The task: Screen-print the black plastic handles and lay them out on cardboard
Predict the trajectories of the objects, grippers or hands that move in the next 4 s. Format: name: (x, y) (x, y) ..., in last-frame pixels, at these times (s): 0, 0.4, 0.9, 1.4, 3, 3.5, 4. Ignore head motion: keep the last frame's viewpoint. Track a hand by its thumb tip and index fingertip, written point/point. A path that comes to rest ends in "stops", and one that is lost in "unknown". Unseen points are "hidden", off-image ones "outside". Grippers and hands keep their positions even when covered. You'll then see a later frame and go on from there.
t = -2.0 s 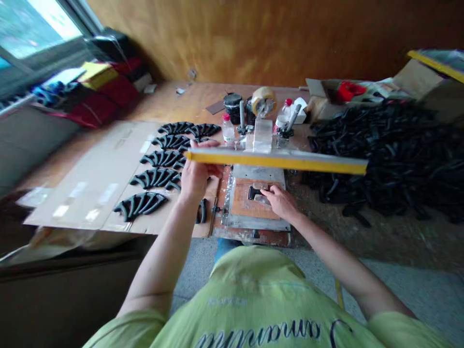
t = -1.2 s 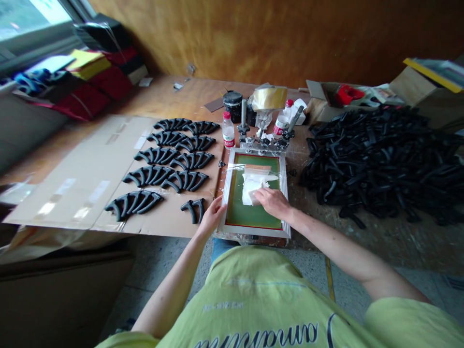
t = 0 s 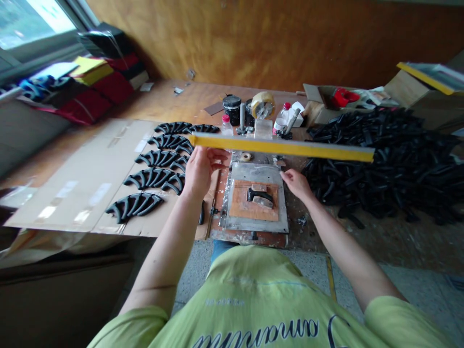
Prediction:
yellow-edged screen printing frame: (279, 150) (283, 124) (283, 124) (283, 124) hidden (262, 187) (267, 128)
small ink squeegee: (263, 130) hidden hidden hidden (258, 205) (263, 153) (263, 153)
black plastic handle: (260, 194) (254, 191) (226, 200) (186, 214) stops
black plastic handle: hidden hidden (333, 189) (270, 189) hidden hidden (257, 191)
left hand: (203, 135)/(219, 142) (249, 199)/(252, 204) unknown
right hand: (275, 181)/(279, 184) (257, 196)/(260, 196) (314, 198)/(314, 199) (279, 196)/(272, 186) (260, 206)/(254, 205) (297, 154)/(297, 151) (262, 194)/(265, 195)

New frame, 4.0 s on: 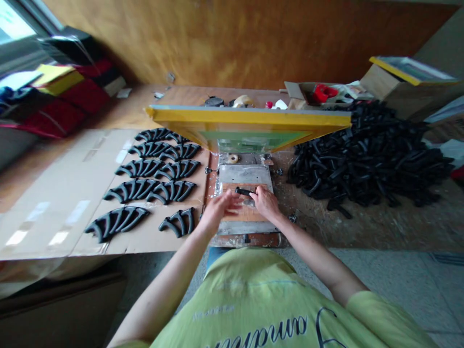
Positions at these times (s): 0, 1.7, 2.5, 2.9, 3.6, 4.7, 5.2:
yellow-edged screen printing frame: (246, 129) (249, 187) (245, 196) (245, 196) (256, 125) (268, 135) (268, 135)
small ink squeegee: (246, 154) (246, 154) (248, 202) (245, 205) hidden hidden hidden
black plastic handle: (245, 192) (159, 225) stops
black plastic handle: hidden hidden hidden hidden (249, 196) (155, 239) (151, 226)
black plastic handle: hidden hidden hidden hidden hidden (335, 208) (288, 197)
left hand: (233, 187)/(237, 192) (187, 176)/(201, 179) (215, 207)/(214, 201) (215, 206)/(213, 201) (176, 135)/(192, 134) (163, 230)/(173, 240) (193, 227)/(180, 224)

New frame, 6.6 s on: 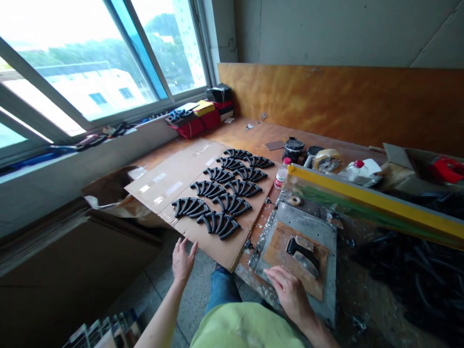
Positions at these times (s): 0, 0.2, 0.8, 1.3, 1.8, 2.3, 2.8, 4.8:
large taped cardboard sheet: (197, 189) (188, 184) (184, 180) (152, 165) (125, 157) (133, 155) (97, 148) (164, 165)
left hand: (195, 243)/(186, 239) (165, 221)/(161, 224) unknown
right hand: (271, 275)/(262, 273) (241, 268)/(235, 269) (230, 273)/(233, 279) (228, 261)/(236, 272) (224, 239)/(232, 247) (237, 192)/(241, 191) (102, 190)/(119, 167) (228, 144)/(230, 146)

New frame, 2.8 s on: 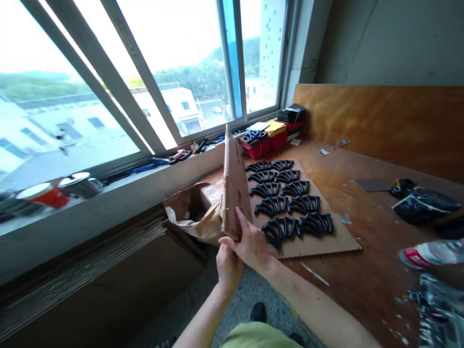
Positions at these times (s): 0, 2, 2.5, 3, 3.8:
large taped cardboard sheet: (252, 208) (254, 199) (272, 199) (276, 204) (287, 227)
right hand: (221, 243)/(235, 210) (365, 197)/(355, 194) unknown

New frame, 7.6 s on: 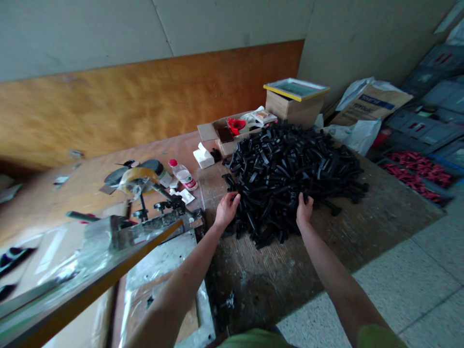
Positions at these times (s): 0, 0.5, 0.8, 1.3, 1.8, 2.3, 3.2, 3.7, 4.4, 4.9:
yellow-edged screen printing frame: (80, 280) (80, 280) (80, 280) (80, 280) (80, 280) (80, 280) (80, 280) (74, 262) (159, 301) (166, 298)
small ink squeegee: (100, 235) (100, 235) (100, 235) (100, 235) (100, 235) (100, 235) hidden hidden (115, 300) outside
bunch of black plastic handles: (267, 208) (268, 205) (268, 204) (261, 213) (257, 235) stops
left hand: (239, 195)/(240, 195) (254, 171)/(245, 171) (255, 177)/(250, 176) (254, 191)/(253, 186) (249, 222)/(251, 212) (236, 226)/(235, 221) (180, 283)/(185, 271) outside outside/(111, 326) outside/(118, 324)
right hand: (301, 194)/(305, 195) (298, 192)/(301, 192) (293, 187)/(292, 186) (276, 193)/(277, 190) (264, 226)/(263, 210) (316, 238)/(319, 229) (295, 270)/(294, 260) (241, 257)/(244, 249) (143, 287)/(137, 271) (158, 326)/(152, 334)

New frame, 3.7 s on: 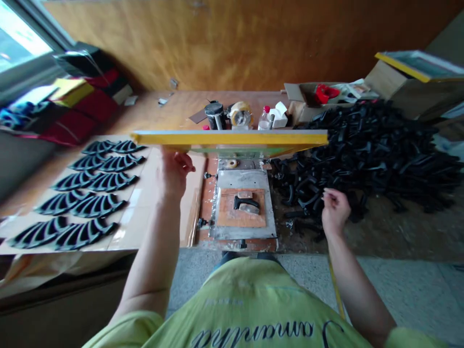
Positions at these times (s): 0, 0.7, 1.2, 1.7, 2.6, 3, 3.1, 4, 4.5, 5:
yellow-edged screen printing frame: (232, 143) (247, 200) (245, 202) (243, 202) (234, 140) (234, 140) (234, 140) (243, 138) (250, 163) (253, 141)
small ink squeegee: hidden (237, 180) (239, 212) (234, 190) hidden hidden hidden hidden (229, 146) hidden
black plastic handle: (246, 202) hidden hidden hidden (223, 213) (180, 212) (180, 213) hidden hidden hidden
black plastic handle: hidden hidden hidden hidden hidden hidden (309, 185) (242, 202) stops
left hand: (160, 145)/(181, 147) (212, 210)/(211, 201) (212, 210)/(212, 203) (211, 210)/(210, 201) (229, 210)/(235, 218) (187, 215)/(181, 223) (186, 215)/(180, 222) (168, 146)/(190, 149) (175, 162)/(193, 165) (171, 149)/(192, 149)
right hand: (326, 193)/(325, 191) (242, 185)/(241, 173) (248, 210)/(243, 213) (239, 196)/(234, 186) (235, 213)/(238, 214) (303, 193)/(299, 189) (309, 191)/(305, 189) (243, 202)/(247, 193) (232, 209)/(228, 197) (232, 208)/(229, 197)

